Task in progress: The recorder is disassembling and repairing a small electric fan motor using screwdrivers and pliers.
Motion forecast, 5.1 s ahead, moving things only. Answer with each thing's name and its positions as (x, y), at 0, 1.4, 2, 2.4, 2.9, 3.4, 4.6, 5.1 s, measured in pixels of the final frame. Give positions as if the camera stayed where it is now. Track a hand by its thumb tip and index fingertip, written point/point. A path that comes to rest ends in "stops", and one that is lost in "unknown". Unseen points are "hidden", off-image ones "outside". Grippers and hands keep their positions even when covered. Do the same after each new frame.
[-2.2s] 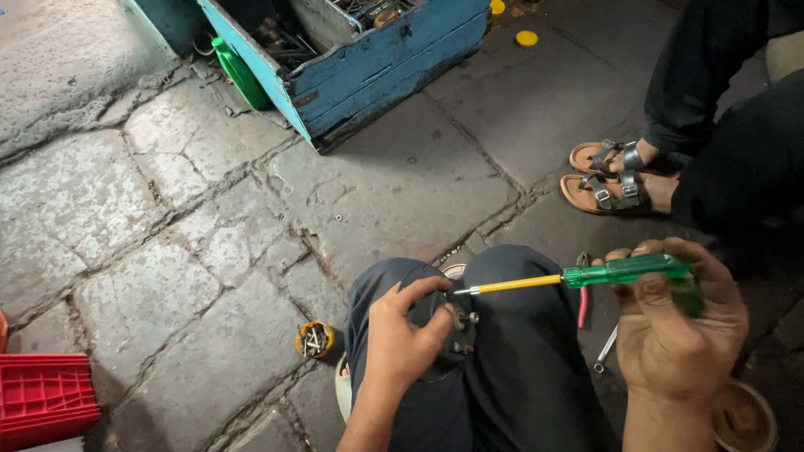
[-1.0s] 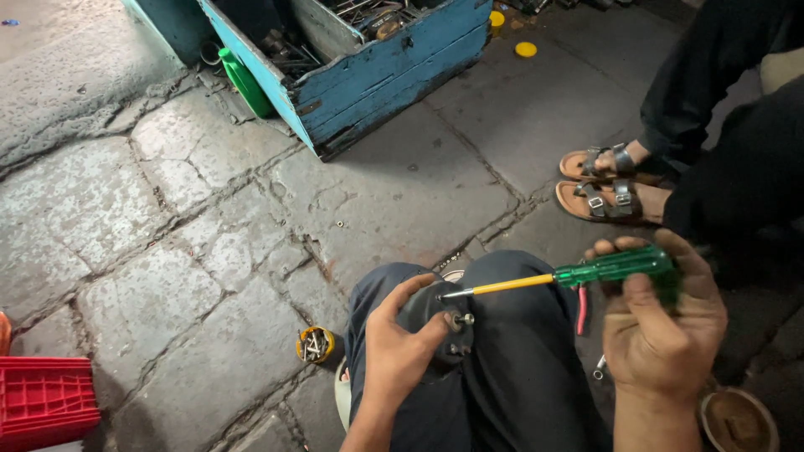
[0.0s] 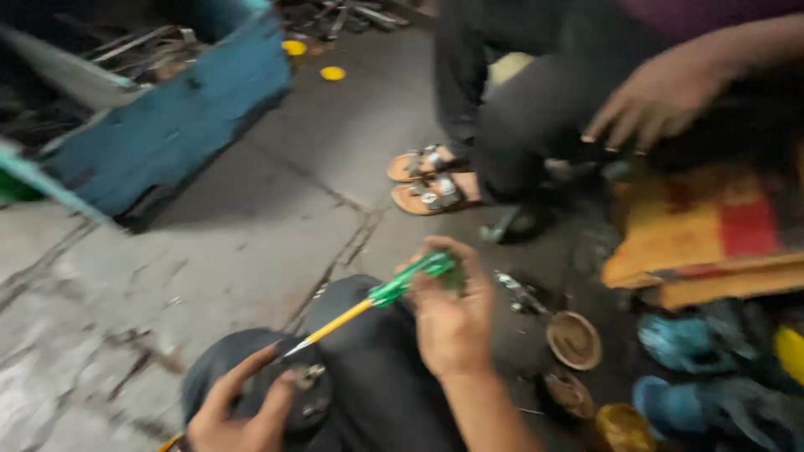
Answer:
green and yellow screwdriver: (372, 301) (397, 284) (396, 287) (399, 284) (397, 281) (396, 291) (420, 334) (427, 319)
round rusty motor housing: (289, 392) (296, 393) (299, 394) (297, 394) (297, 395) (297, 403) (345, 405) (366, 395)
left hand: (284, 380)/(265, 354) (299, 377)/(281, 355) (298, 374)/(280, 353) (298, 375)/(280, 354) (299, 376)/(281, 353) (294, 379)/(278, 356) (384, 408)/(364, 379) (417, 437)/(293, 407)
right hand: (416, 277)/(430, 239) (370, 303)/(377, 276) (365, 309)/(365, 285) (364, 309)/(364, 293) (361, 312)/(360, 290) (355, 319)/(354, 292) (409, 384)/(398, 383) (425, 359)/(410, 363)

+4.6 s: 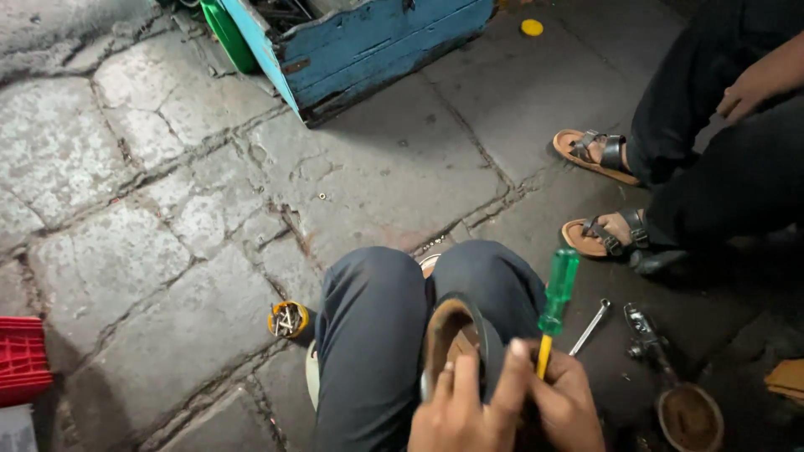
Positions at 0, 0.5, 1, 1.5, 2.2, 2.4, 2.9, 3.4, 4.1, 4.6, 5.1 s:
green and yellow screwdriver: (550, 326) (561, 316) (575, 327) (571, 332) (566, 333) (576, 333) (575, 330) (628, 348) hidden hidden hidden
round rusty motor housing: (460, 354) (478, 355) (480, 361) (487, 374) (488, 374) (496, 370) (497, 371) (511, 371) hidden hidden hidden
small wired metal contact bracket: hidden (499, 369) (483, 367) (486, 383) (480, 381) (493, 382) (515, 384) (532, 383) hidden hidden hidden
tiny metal fastener: hidden hidden hidden hidden hidden hidden (461, 377) (465, 357) (327, 307) hidden hidden
left hand: (507, 379)/(513, 345) (531, 423)/(431, 335) (486, 401)/(470, 369) (483, 403)/(468, 391) (489, 404)/(473, 372) (497, 411)/(495, 381) (460, 383)/(451, 368) (458, 363)/(445, 346) (336, 306)/(324, 297) (411, 267)/(405, 263) (331, 254)/(339, 257)
right hand: (519, 367)/(506, 360) (542, 352)/(521, 347) (544, 366)/(530, 358) (557, 370)/(540, 367) (563, 369)/(542, 361) (570, 368)/(553, 362) (568, 362)/(545, 356) (615, 370)/(600, 358) unknown

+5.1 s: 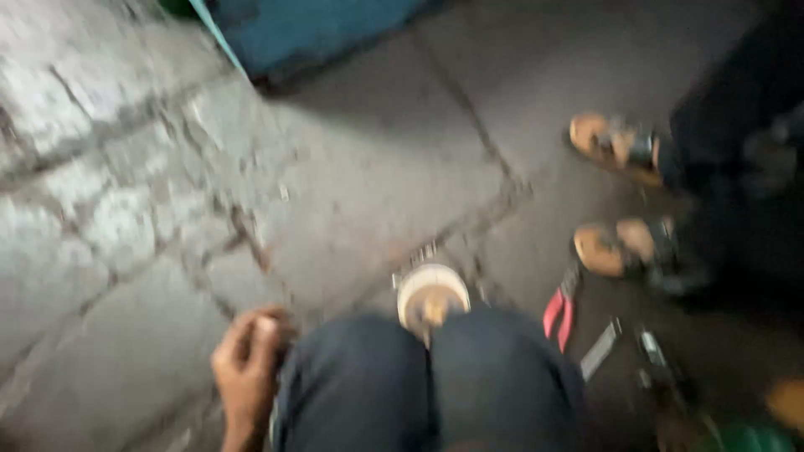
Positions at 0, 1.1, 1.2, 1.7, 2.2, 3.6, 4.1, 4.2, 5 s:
round rusty motor housing: hidden outside outside outside outside outside outside outside (329, 442)
left hand: (270, 320)/(283, 316) outside outside outside outside outside outside outside/(262, 444) outside/(254, 439)
right hand: outside/(574, 431) outside outside outside outside outside/(450, 406) outside outside/(439, 449) outside/(496, 449)

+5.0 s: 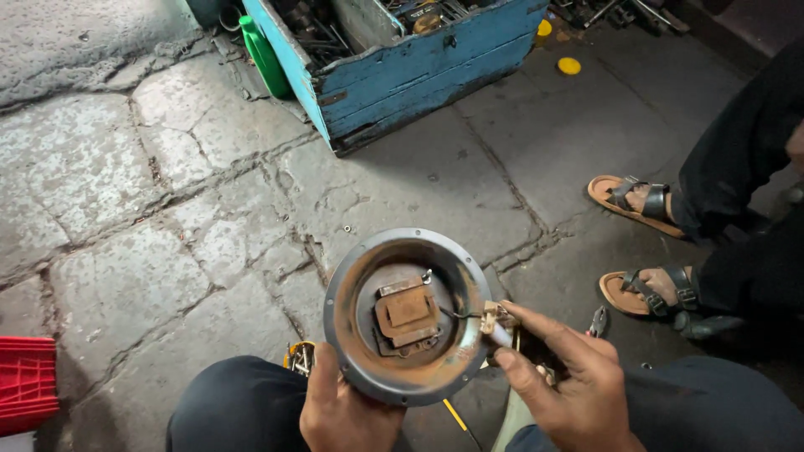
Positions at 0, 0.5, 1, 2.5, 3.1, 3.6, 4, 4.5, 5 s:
round rusty motor housing: (408, 316) (423, 331) (419, 325) (434, 346) (410, 348) (408, 350) (398, 331) (387, 353) (384, 351)
small wired metal contact bracket: (498, 329) (516, 319) (506, 322) (523, 345) (503, 361) (490, 374) (454, 328) (406, 320) (377, 315)
left hand: (316, 350)/(366, 308) (341, 365)/(373, 323) (338, 357)/(375, 324) (399, 333)/(372, 318) (367, 339)/(353, 310) (363, 339)/(363, 300) (386, 340)/(374, 317) (388, 362)/(380, 361) (410, 377)/(415, 387)
right hand: (501, 355)/(509, 305) (557, 306)/(520, 334) (573, 322)/(536, 291) (526, 317)/(506, 339) (518, 341)/(508, 351) (540, 339)/(525, 326) (532, 321)/(531, 302) (564, 331)/(557, 313) (634, 356)/(638, 315)

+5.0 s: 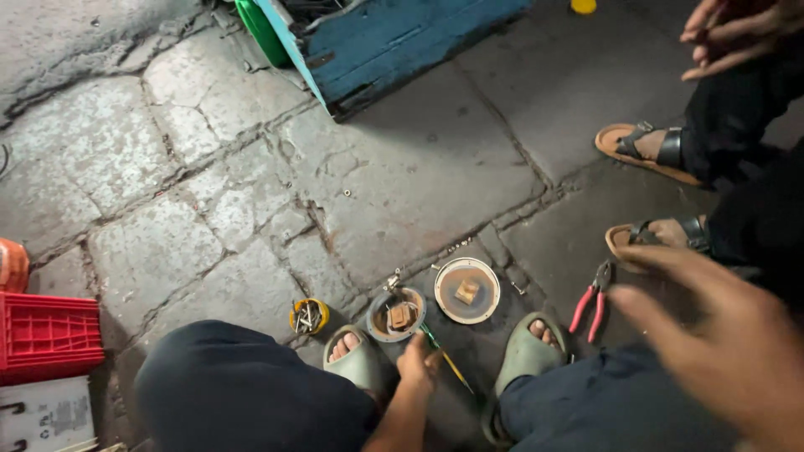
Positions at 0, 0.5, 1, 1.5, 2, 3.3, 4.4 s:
left hand: (419, 332)/(425, 341) (424, 269)/(412, 229) outside outside (309, 20)/(290, 13) (353, 68)/(327, 61) (354, 72)/(329, 62)
right hand: (617, 298)/(625, 256) (708, 305)/(687, 290) (452, 159)/(465, 131) (410, 105)/(432, 100) (407, 25)/(409, 33) (396, 2)/outside outside

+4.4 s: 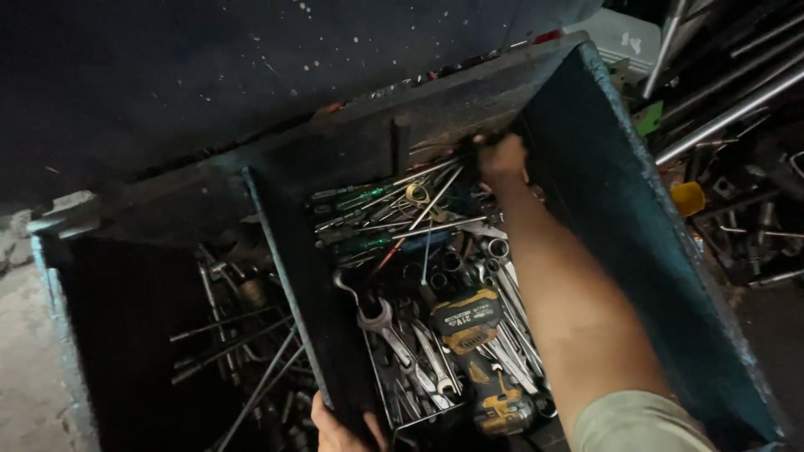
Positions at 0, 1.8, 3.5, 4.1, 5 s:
left hand: (361, 411)/(316, 388) outside unknown
right hand: (481, 142)/(493, 140) outside unknown

